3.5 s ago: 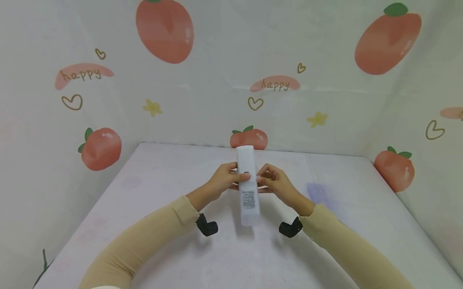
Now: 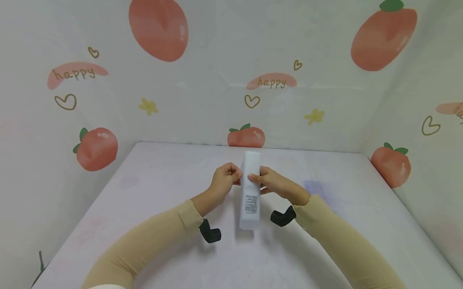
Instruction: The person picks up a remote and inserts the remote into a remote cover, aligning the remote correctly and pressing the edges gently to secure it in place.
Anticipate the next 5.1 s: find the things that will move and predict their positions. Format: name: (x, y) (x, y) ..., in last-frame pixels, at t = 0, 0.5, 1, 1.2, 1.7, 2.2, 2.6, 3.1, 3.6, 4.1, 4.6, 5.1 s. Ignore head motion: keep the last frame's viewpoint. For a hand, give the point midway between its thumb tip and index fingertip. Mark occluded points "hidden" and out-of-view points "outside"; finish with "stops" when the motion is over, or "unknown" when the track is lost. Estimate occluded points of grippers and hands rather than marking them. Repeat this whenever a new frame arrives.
white remote in translucent cover: (250, 189) (253, 189) (253, 187) (253, 187) (247, 181) (244, 182) (242, 180) (242, 180) (241, 181) (241, 180) (238, 181) (238, 175)
left hand: (239, 174) (242, 172) (246, 173) (248, 176) (241, 170) (241, 170) (240, 168) (239, 169) (240, 168) (240, 167) (238, 168) (235, 162)
right hand: (246, 177) (248, 175) (249, 174) (249, 171) (254, 176) (250, 176) (250, 175) (248, 177) (248, 176) (250, 168) (247, 167) (243, 168)

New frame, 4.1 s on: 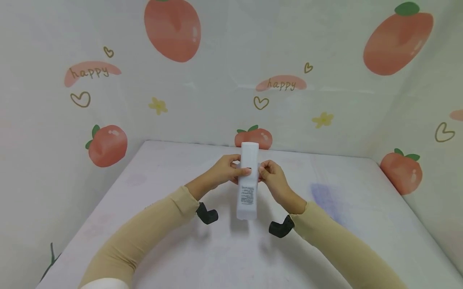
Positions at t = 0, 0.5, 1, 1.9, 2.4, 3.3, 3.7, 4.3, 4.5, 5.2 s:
white remote in translucent cover: (248, 181) (246, 182) (245, 175) (252, 178) (255, 181) (257, 184) (257, 183) (255, 185) (254, 185) (256, 177)
left hand: (248, 168) (246, 169) (243, 163) (243, 176) (243, 180) (245, 180) (244, 175) (244, 174) (244, 175) (247, 168)

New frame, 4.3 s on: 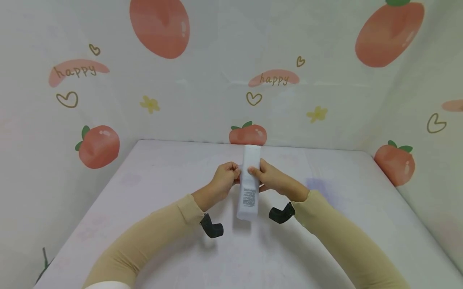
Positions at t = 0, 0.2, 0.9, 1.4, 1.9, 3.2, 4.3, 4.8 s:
white remote in translucent cover: (250, 182) (248, 183) (250, 174) (246, 170) (244, 172) (244, 177) stops
left hand: (239, 172) (238, 172) (241, 166) (236, 162) (237, 159) (242, 163) stops
right hand: (247, 168) (247, 167) (248, 158) (255, 159) (251, 175) (251, 173) (250, 171) (251, 164)

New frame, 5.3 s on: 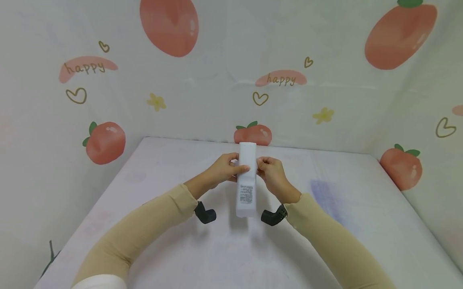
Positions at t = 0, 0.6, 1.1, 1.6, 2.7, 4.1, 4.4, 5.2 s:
white remote in translucent cover: (247, 179) (246, 171) (249, 176) (253, 171) (257, 178) (260, 183) stops
left hand: (246, 167) (244, 159) (245, 160) (241, 171) (245, 177) (247, 175) stops

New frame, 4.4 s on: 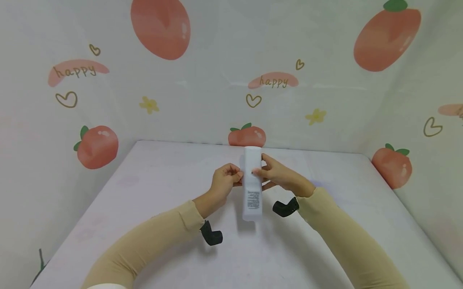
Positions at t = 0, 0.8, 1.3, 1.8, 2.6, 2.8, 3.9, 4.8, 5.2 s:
white remote in translucent cover: (252, 184) (252, 185) (253, 183) (248, 178) (246, 179) (245, 179) (243, 180) (241, 183) (240, 183)

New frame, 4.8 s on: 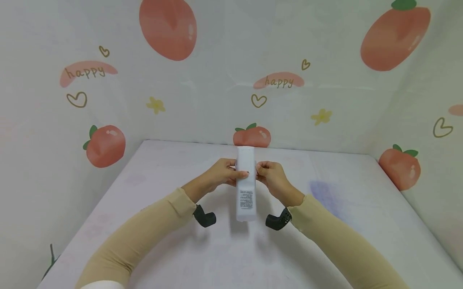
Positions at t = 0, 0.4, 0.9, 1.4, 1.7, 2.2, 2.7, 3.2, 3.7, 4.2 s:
white remote in translucent cover: (246, 183) (245, 183) (247, 178) (252, 175) (250, 176) (253, 178) (253, 181) (251, 185) (254, 185) (256, 183)

